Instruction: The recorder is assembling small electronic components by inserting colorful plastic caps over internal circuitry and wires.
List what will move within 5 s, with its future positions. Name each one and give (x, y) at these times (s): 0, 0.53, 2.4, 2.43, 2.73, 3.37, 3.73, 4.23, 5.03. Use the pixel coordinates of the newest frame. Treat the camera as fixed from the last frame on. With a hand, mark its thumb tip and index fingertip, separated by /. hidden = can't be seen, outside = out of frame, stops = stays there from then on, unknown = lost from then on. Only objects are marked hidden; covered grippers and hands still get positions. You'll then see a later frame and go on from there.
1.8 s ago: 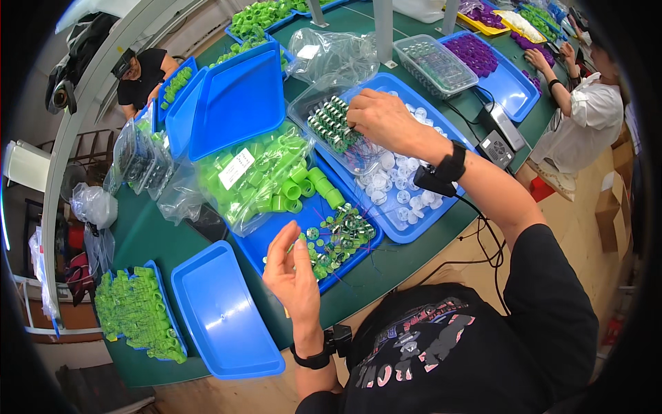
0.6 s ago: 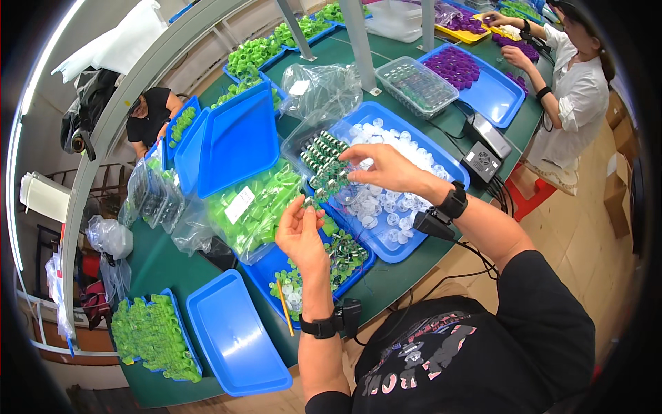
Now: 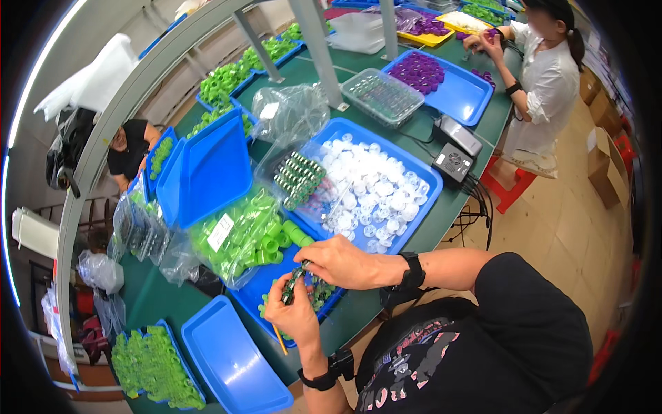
green circuit board strip with wires: hidden hidden hidden hidden (302, 185) (285, 284) (282, 290) (275, 296) (277, 299)
left hand: (299, 276)/(294, 272) (301, 283)/(295, 277) (295, 300)/(289, 286) (295, 301)/(289, 287) (300, 299)/(289, 285) (289, 288)/(278, 276) (289, 286)/(277, 283) (283, 288)/(274, 290) (283, 294)/(273, 290)
right hand: (311, 264)/(304, 258) (310, 278)/(292, 264) (306, 266)/(290, 250) (303, 244)/(285, 228) (310, 182)/(298, 181) (297, 266)/(281, 246) (297, 275)/(288, 267) (288, 281)/(286, 275) (289, 288)/(287, 281)

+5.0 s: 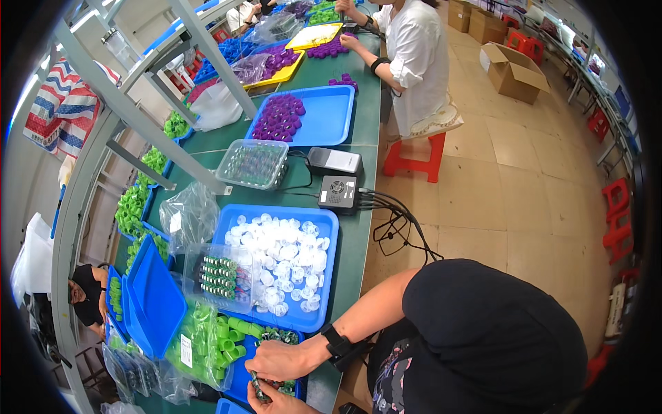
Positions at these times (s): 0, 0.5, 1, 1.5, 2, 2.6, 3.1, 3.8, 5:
green circuit board strip with wires: hidden hidden hidden (222, 280) (225, 275) (209, 338) (260, 381) (274, 382) (264, 380)
left hand: (260, 382)/(252, 381) (259, 384)/(249, 376) (265, 382)/(252, 377) (276, 393)/(255, 381) (279, 387)/(264, 380) (254, 386)/(231, 380) (253, 404)/(244, 384) (280, 376)/(273, 375) (273, 382)/(261, 377)
right hand: (262, 374)/(258, 369) (264, 376)/(257, 372) (270, 376)/(269, 372) (242, 325)/(230, 318) (230, 265)/(232, 264) (222, 319)/(216, 315) (263, 366)/(255, 368) (280, 366)/(266, 365) (274, 367)/(268, 362)

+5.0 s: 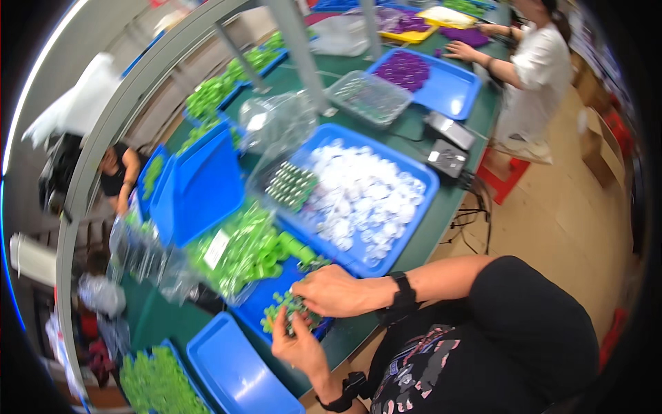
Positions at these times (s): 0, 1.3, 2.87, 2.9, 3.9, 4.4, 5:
green circuit board strip with wires: hidden hidden (294, 323) (294, 323) (285, 316) (282, 318) (282, 310)
left hand: (297, 314)/(286, 304) (294, 323)/(283, 311) (299, 322)/(286, 315) (299, 322)/(286, 317) (280, 314)/(272, 308) (279, 311)/(276, 302) (284, 318)/(275, 304)
right hand: (308, 298)/(304, 290) (303, 226)/(291, 214) (311, 310)/(307, 309) (311, 310)/(305, 309) (294, 312)/(276, 295) (291, 314)/(284, 310) (293, 312)/(294, 305)

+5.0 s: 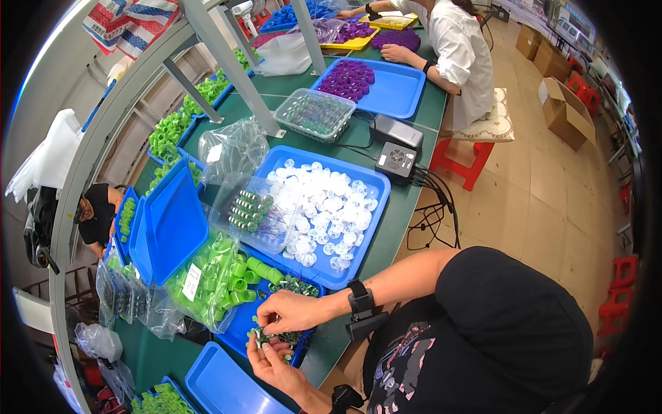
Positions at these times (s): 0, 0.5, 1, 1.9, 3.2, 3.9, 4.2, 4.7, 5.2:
green circuit board strip with wires: hidden (254, 218) (254, 218) (262, 208) (275, 330) (276, 319) (278, 317) (272, 322) hidden
left hand: (263, 342)/(253, 331) (277, 344)/(265, 336) (270, 346)/(256, 336) (271, 340)/(263, 333) (276, 327)/(266, 325) (274, 316)/(260, 308) (281, 322)/(270, 313) (276, 327)/(266, 318) (277, 341)/(261, 327)
right hand: (269, 335)/(269, 329) (278, 334)/(270, 331) (269, 280)/(260, 275) (266, 199)/(263, 199) (280, 317)/(269, 313) (283, 320)/(273, 315) (279, 317)/(269, 311) (277, 322)/(262, 315) (257, 197)/(256, 196)

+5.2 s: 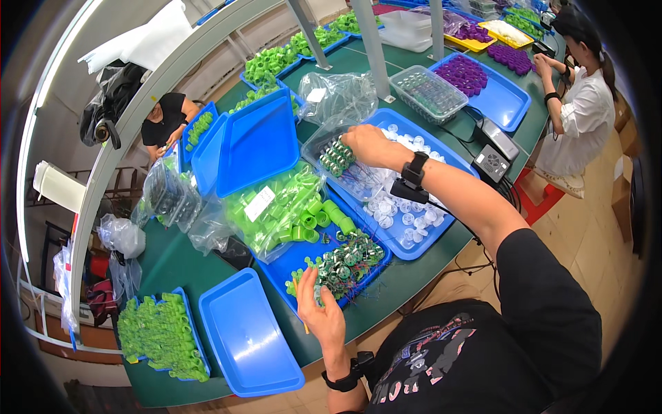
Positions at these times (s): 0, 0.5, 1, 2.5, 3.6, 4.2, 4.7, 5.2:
green circuit board strip with wires: (343, 158) (339, 154) (323, 274) (329, 264) (325, 271) hidden hidden hidden
green circuit board strip with wires: hidden hidden (343, 159) (343, 159) (343, 159) (339, 159) (340, 157) (337, 280)
left hand: (323, 289)/(314, 270) (314, 289)/(301, 275) (332, 272)/(320, 260) (318, 279)/(311, 269) (328, 280)/(319, 271) (326, 286)/(320, 269) (329, 282)/(322, 271) (345, 273)/(319, 253)
right hand: (353, 147)/(351, 146) (351, 144)/(347, 141) (339, 259)/(327, 247) (342, 259)/(338, 253) (342, 271)/(336, 264) (353, 151)/(350, 149) (353, 152)/(351, 148) (350, 263)/(343, 253)

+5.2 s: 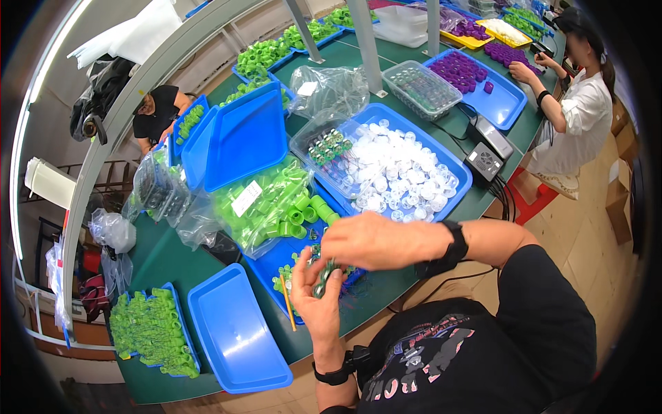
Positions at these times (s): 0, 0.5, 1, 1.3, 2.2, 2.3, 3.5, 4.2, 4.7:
green circuit board strip with wires: (324, 277) (315, 277) (316, 268) (318, 266) (314, 263) hidden hidden hidden hidden
green circuit board strip with wires: (334, 151) (334, 151) (334, 151) (334, 151) (334, 151) (334, 151) (315, 277) (315, 279) (308, 273)
left hand: (332, 270)/(306, 250) (319, 274)/(310, 268) (317, 268)/(310, 260) (320, 272)/(310, 262) (307, 277)/(302, 260) (306, 281)/(299, 263) (329, 276)/(313, 261) (316, 276)/(309, 271) (310, 267)/(304, 262)
right hand: (337, 261)/(330, 250) (331, 264)/(322, 260) (325, 264)/(316, 254) (326, 259)/(324, 248) (327, 264)/(327, 248) (331, 248)/(333, 231) (335, 267)/(328, 256) (332, 264)/(329, 260) (331, 251)/(325, 241)

